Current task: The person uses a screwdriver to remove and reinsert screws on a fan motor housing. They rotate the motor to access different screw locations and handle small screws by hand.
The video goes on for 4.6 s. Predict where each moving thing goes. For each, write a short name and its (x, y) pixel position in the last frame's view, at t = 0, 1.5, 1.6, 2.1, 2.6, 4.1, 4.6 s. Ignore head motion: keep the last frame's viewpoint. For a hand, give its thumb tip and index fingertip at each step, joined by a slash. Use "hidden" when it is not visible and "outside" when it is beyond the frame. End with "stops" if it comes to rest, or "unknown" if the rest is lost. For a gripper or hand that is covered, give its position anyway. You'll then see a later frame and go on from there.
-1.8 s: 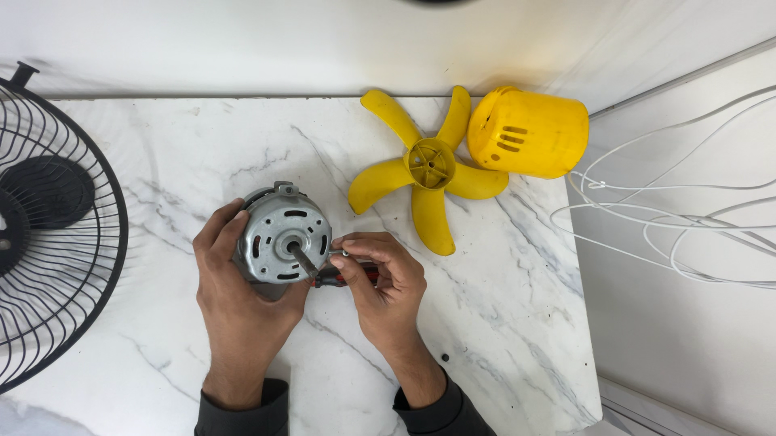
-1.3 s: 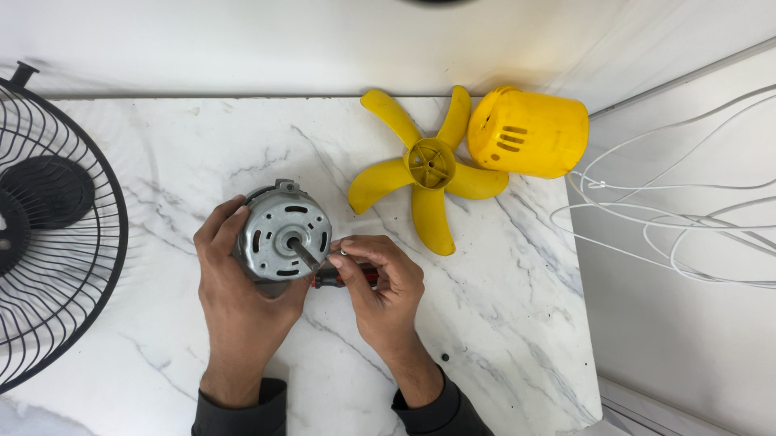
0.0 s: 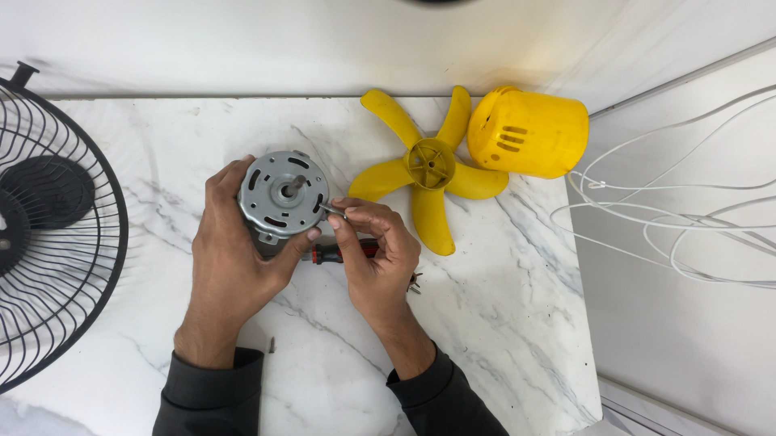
silver fan motor: (283, 197) (273, 193) (271, 191) (271, 197) (266, 193) stops
small metal screw: (332, 210) (331, 201) (325, 207) (318, 214) (315, 211) (310, 216) (316, 211)
left hand: (314, 233)/(245, 163) (306, 231)/(236, 146) (303, 234)/(234, 141) (293, 242)/(209, 137) (289, 225)/(224, 146) (299, 241)/(228, 149) (307, 218)/(301, 212)
right hand: (335, 221)/(349, 215) (337, 210)/(345, 198) (332, 213)/(339, 201) (320, 219)/(326, 211) (319, 219)/(321, 211) (311, 224)/(317, 213) (315, 222)/(325, 211)

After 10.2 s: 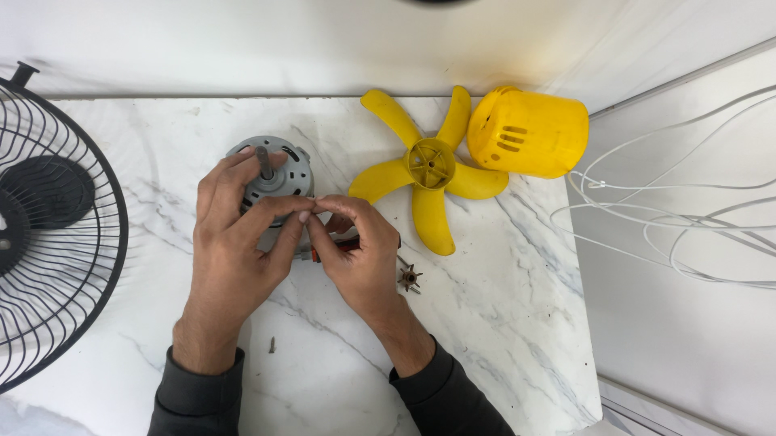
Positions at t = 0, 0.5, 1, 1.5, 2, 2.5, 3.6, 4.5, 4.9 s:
left hand: (304, 215)/(307, 202) (304, 216)/(307, 204) (302, 215)/(307, 202) (302, 217)/(307, 204) (295, 223)/(307, 206) (292, 220)/(297, 206) (300, 223)/(244, 146) (302, 226)/(252, 152) (315, 221)/(254, 153)
right hand: (308, 220)/(320, 201) (307, 220)/(321, 201) (308, 221)/(320, 200) (306, 222)/(320, 201) (306, 222)/(321, 200) (301, 223)/(313, 205) (305, 221)/(309, 211) (309, 225)/(310, 215) (334, 225)/(312, 212)

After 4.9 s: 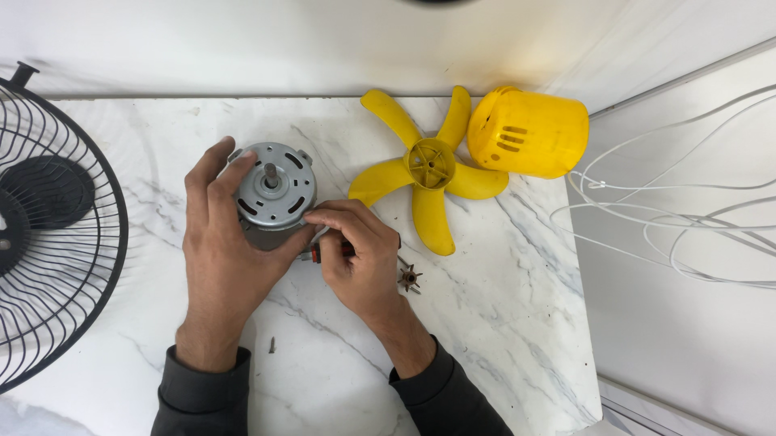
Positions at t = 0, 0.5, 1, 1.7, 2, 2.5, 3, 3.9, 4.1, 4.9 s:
silver fan motor: (273, 189) (260, 183) (263, 186) (260, 184) (265, 179) (265, 176) (266, 177) (266, 177) (268, 176) (258, 176)
red and black screwdriver: (319, 253) (319, 253) (324, 250) (332, 254) (331, 241) (342, 226) (352, 204) (355, 192) (355, 192) (366, 197)
small metal screw: (292, 222) (279, 223) (267, 229) (232, 219) (229, 210) (229, 206) (230, 205) (230, 206) (232, 203) (225, 194)
left hand: (313, 222)/(251, 154) (285, 238)/(235, 165) (279, 239)/(223, 175) (248, 232)/(197, 158) (245, 227)/(218, 177) (242, 223)/(207, 172) (240, 225)/(220, 195) (248, 223)/(213, 192) (246, 217)/(224, 202) (224, 206)/(212, 201)
right hand: (332, 226)/(310, 213) (344, 214)/(329, 198) (336, 270)/(335, 232) (358, 277)/(360, 244) (367, 240)/(380, 186) (405, 200)/(401, 158) (436, 191)/(414, 158) (394, 190)/(397, 144) (383, 199)/(394, 145) (406, 185)/(398, 148)

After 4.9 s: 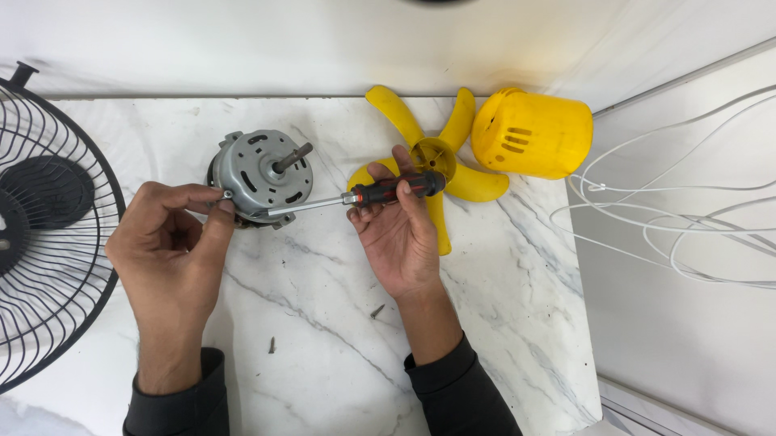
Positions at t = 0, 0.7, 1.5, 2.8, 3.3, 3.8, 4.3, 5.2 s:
silver fan motor: (261, 177) (257, 181) (276, 187) (252, 166) stops
red and black screwdriver: (366, 196) (361, 191) (393, 187) (385, 186) (389, 183) (386, 180) stops
small metal screw: (228, 194) (235, 194) (289, 211) (276, 200) (281, 195) (274, 197) (272, 191) (270, 189)
left hand: (227, 206)/(215, 202) (230, 209)/(221, 198) (280, 214)/(277, 200) (260, 209)/(261, 198) (269, 207)/(268, 197) (268, 207)/(239, 176) stops
right hand: (407, 186)/(399, 150) (386, 200)/(397, 147) (427, 185)/(428, 142) (426, 188)/(418, 151) (416, 188)/(421, 148) (416, 186)/(418, 144) (415, 182)/(417, 146) (406, 183)/(438, 141)

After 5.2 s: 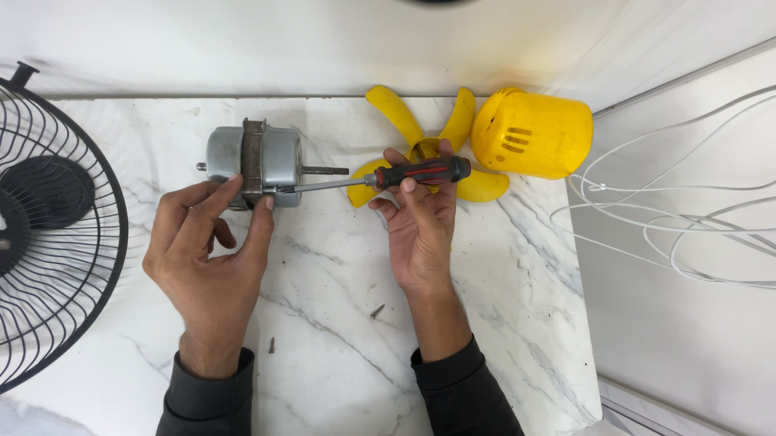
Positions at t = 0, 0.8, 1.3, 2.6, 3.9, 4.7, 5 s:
red and black screwdriver: (383, 178) (387, 184) (389, 181) (383, 187) (388, 185) (386, 192) (386, 195)
left hand: (265, 203)/(236, 177) (268, 203)/(260, 184) (272, 203)/(259, 188) (265, 198)/(250, 187) stops
right hand: (407, 184)/(439, 142) (425, 183)/(440, 144) (423, 181)/(471, 145) (432, 187)/(471, 147) (437, 190)/(473, 143) (436, 200)/(476, 156) (438, 200)/(476, 160)

